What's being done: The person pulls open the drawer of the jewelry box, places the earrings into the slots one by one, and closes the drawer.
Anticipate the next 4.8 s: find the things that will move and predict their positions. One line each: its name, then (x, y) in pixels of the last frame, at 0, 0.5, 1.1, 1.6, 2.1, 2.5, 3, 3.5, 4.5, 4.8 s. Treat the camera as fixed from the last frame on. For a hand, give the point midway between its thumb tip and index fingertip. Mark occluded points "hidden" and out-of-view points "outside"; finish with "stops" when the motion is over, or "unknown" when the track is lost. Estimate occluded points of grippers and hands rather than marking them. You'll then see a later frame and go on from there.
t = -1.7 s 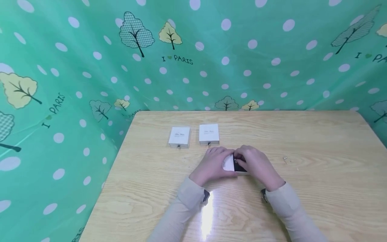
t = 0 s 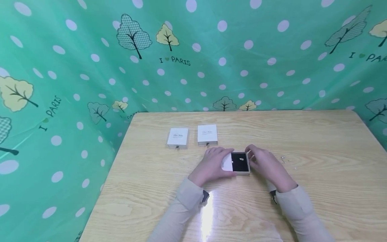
white jewelry box with drawer: (233, 163) (231, 162) (229, 162) (228, 162) (228, 162) (226, 162) (227, 162) (223, 162) stops
left hand: (233, 162) (233, 163) (233, 162) (232, 162) (233, 164) (232, 163) (231, 161) (221, 161) (226, 168) (225, 166)
right hand: (247, 158) (242, 159) (239, 159) (235, 158) (231, 158) (229, 158) stops

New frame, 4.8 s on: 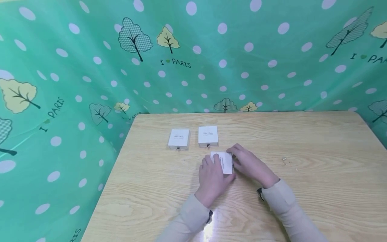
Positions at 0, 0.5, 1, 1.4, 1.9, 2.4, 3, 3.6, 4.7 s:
white jewelry box with drawer: (223, 163) (225, 163) (232, 161) (235, 158) (238, 155) (245, 147) (246, 138) stops
left hand: (225, 168) (225, 166) (229, 165) (231, 162) (235, 158) (241, 150) (244, 139) stops
right hand: (228, 158) (231, 160) (238, 162) (241, 159) (243, 155) (249, 149) (252, 141) stops

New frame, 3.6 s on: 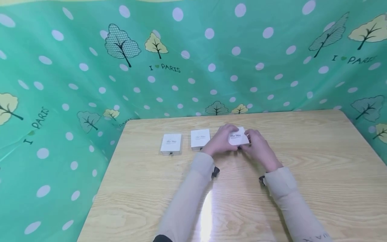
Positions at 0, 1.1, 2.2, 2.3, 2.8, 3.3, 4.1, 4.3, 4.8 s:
left hand: (237, 139) (235, 139) (210, 136) (208, 136) (199, 137) (196, 139) (197, 140) (197, 141) (201, 145)
right hand: (243, 142) (241, 142) (218, 141) (216, 141) (207, 144) (203, 142) (205, 143) (206, 144) (209, 148)

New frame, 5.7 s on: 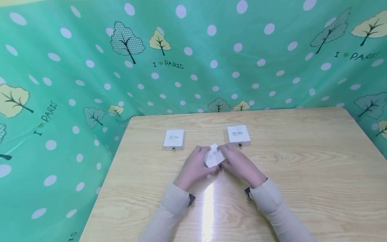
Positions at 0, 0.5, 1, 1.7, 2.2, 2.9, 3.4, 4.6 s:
white jewelry box with drawer: (215, 156) (218, 159) (219, 161) (222, 161) (223, 162) (224, 162) (226, 162) (231, 162)
left hand: (212, 158) (215, 163) (215, 163) (221, 162) (222, 163) (223, 163) (222, 163) (220, 163)
right hand: (218, 157) (223, 160) (225, 156) (234, 159) (232, 162) (232, 164) (238, 163) (251, 164)

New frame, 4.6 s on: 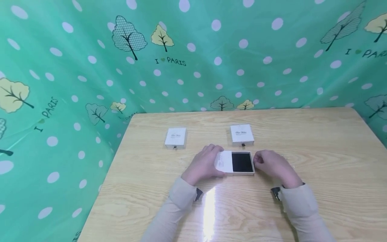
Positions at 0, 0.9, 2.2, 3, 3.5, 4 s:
small silver earring: hidden hidden (281, 156) (279, 154) (278, 153) (275, 150)
left hand: (222, 164) (232, 163) stops
right hand: (255, 165) (270, 152) (279, 156) (279, 156) (278, 153) (275, 152)

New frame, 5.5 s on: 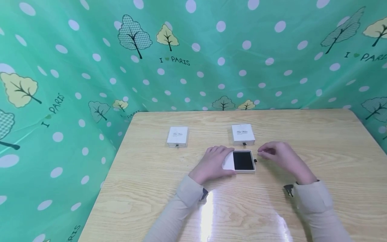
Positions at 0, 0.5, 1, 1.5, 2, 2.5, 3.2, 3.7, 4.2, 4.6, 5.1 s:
small silver earring: (258, 153) (257, 151) (254, 154) (247, 158) stops
right hand: (259, 154) (257, 153) (254, 156) (247, 159) (242, 160) (243, 160) (245, 161) (244, 161) (244, 161) (244, 160) (245, 158)

